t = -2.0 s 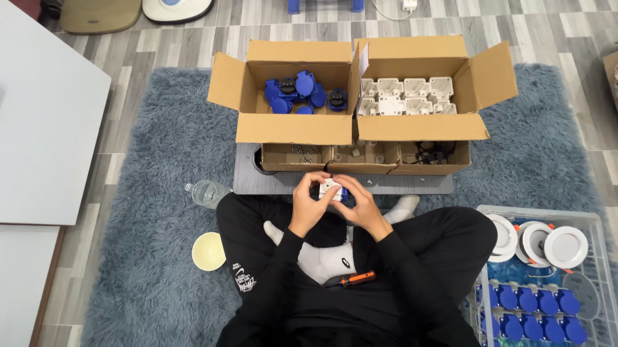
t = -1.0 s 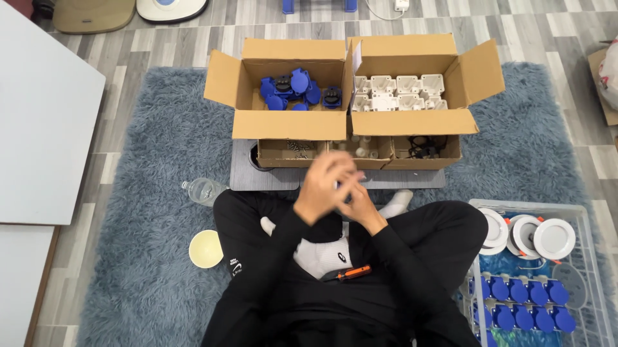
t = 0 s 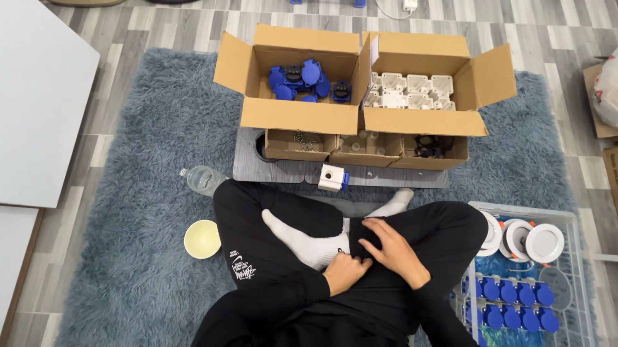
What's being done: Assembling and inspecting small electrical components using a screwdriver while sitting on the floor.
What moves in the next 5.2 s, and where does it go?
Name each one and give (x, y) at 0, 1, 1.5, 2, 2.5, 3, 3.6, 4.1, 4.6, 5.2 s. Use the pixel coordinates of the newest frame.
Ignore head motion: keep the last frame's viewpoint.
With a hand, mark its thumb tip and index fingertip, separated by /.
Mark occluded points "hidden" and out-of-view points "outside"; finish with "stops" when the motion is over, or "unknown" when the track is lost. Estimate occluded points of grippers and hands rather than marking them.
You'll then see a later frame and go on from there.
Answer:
orange-handled screwdriver: (360, 261) (364, 248) (382, 229) (400, 200) (398, 201) stops
left hand: (360, 265)/(363, 260) (368, 258)/(367, 243) (350, 229)/(353, 228) (343, 190)/(345, 171) (340, 189)/(341, 171) (340, 189)/(341, 171) (341, 188)/(341, 170) (341, 188)/(341, 171) (337, 189)/(341, 170) (335, 189)/(339, 171)
right hand: (362, 243)/(363, 222) (370, 253)/(370, 244) (397, 231)/(392, 226) (429, 203)/(424, 200) (427, 201)/(421, 199) (423, 198)/(417, 199) (418, 205)/(416, 197) (420, 196)/(408, 197) (418, 196)/(410, 194) (413, 197)/(415, 186)

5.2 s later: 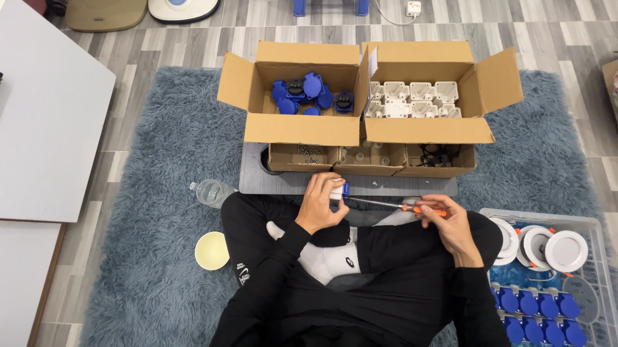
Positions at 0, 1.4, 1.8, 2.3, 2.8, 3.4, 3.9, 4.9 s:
left hand: (340, 201)/(343, 183) (341, 202)/(343, 183) (342, 202)/(344, 184) (343, 202)/(344, 184) (347, 200)/(345, 183) (350, 195)/(354, 192) (305, 160)/(307, 158) (339, 200)/(343, 175)
right hand: (421, 206)/(423, 195) (424, 203)/(422, 197) (427, 197)/(420, 198) (424, 203)/(420, 199) (430, 212)/(429, 204) (436, 211)/(434, 204) (438, 211)/(435, 204) (440, 205)/(434, 195)

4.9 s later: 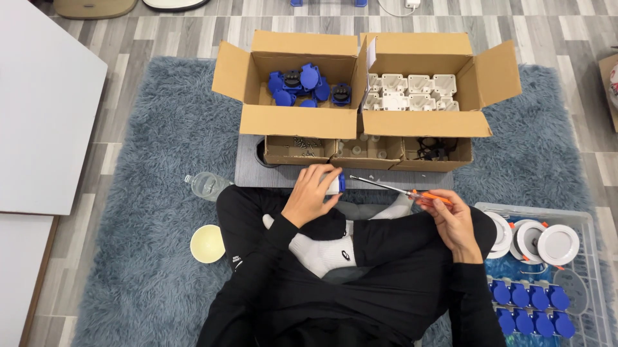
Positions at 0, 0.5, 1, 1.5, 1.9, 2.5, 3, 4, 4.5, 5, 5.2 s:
left hand: (336, 193)/(341, 168) (336, 196)/(340, 186) stops
right hand: (437, 200)/(431, 189) (430, 199)/(423, 193) (425, 198)/(419, 192) (425, 199)/(420, 193) (425, 198)/(420, 192) (413, 207)/(413, 197) (417, 202)/(417, 192) (417, 201)/(417, 191) (421, 201)/(420, 192) (423, 200)/(422, 196) (420, 201)/(415, 190)

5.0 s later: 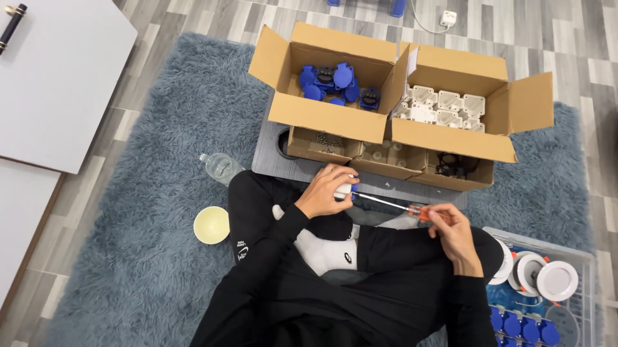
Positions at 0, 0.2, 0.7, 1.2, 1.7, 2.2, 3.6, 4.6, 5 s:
left hand: (350, 196)/(356, 182) (350, 195)/(355, 183) (349, 196)/(355, 182) (349, 196)/(354, 181) (350, 195)/(354, 181) (349, 195)/(356, 176) (351, 193)/(357, 178) (363, 193)/(366, 184) (344, 167)/(349, 169)
right hand: (432, 211)/(431, 207) (430, 212)/(425, 201) (426, 209)/(426, 196) (427, 212)/(429, 201) (428, 212)/(426, 207) (426, 224)/(429, 215) (435, 209)/(432, 199) (439, 209)/(432, 204) (443, 210)/(436, 204)

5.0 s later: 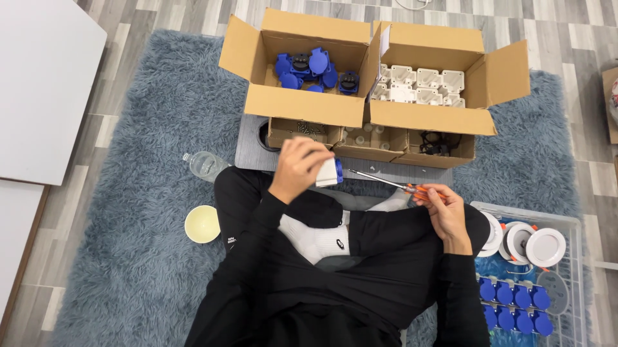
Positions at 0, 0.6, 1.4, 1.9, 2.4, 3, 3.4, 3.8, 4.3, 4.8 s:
orange-handled screwdriver: (402, 186) (402, 179) (403, 179) (394, 187) (393, 187) (392, 186) (391, 189) (389, 189) (390, 189) (395, 188)
left hand: (327, 155)/(332, 156) (322, 159)/(326, 154) (337, 177)/(338, 157) (340, 177)/(338, 171) (339, 177)/(339, 169) (339, 177)/(342, 169) (334, 177)/(342, 169) (332, 178)/(341, 170) (332, 178)/(339, 171) (338, 175)/(338, 169)
right hand: (431, 189)/(424, 184) (428, 190)/(424, 182) (435, 187)/(428, 179) (426, 189)/(419, 184) (423, 187)/(416, 182) (414, 190)/(413, 183) (415, 188)/(409, 181) (413, 187)/(407, 182) (413, 187)/(407, 184) (420, 189)/(415, 183)

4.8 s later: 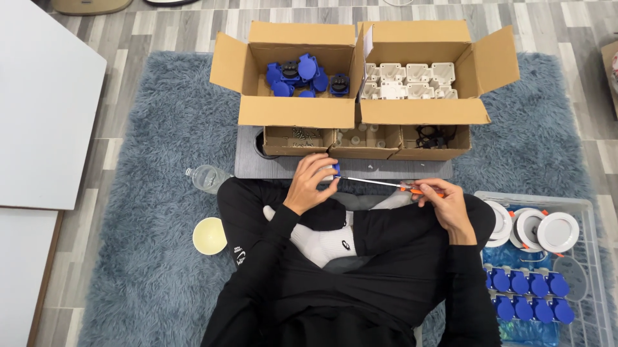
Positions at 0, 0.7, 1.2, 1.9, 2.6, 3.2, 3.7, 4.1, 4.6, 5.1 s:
left hand: (338, 177)/(338, 171) (317, 152)/(318, 151) (336, 176)/(333, 160) (334, 183)/(338, 167) (338, 180)/(336, 175) (337, 180)/(338, 172) (337, 179)/(339, 171) (337, 179)/(340, 172) (332, 182)/(339, 174) (332, 182)/(339, 174)
right hand: (423, 185)/(417, 180) (426, 184)/(419, 179) (427, 182)/(421, 175) (422, 182)/(417, 175) (420, 182)/(414, 179) (419, 179)/(412, 178) (413, 190)/(409, 181) (407, 194)/(406, 182) (407, 192)/(408, 179) (414, 184)/(405, 183)

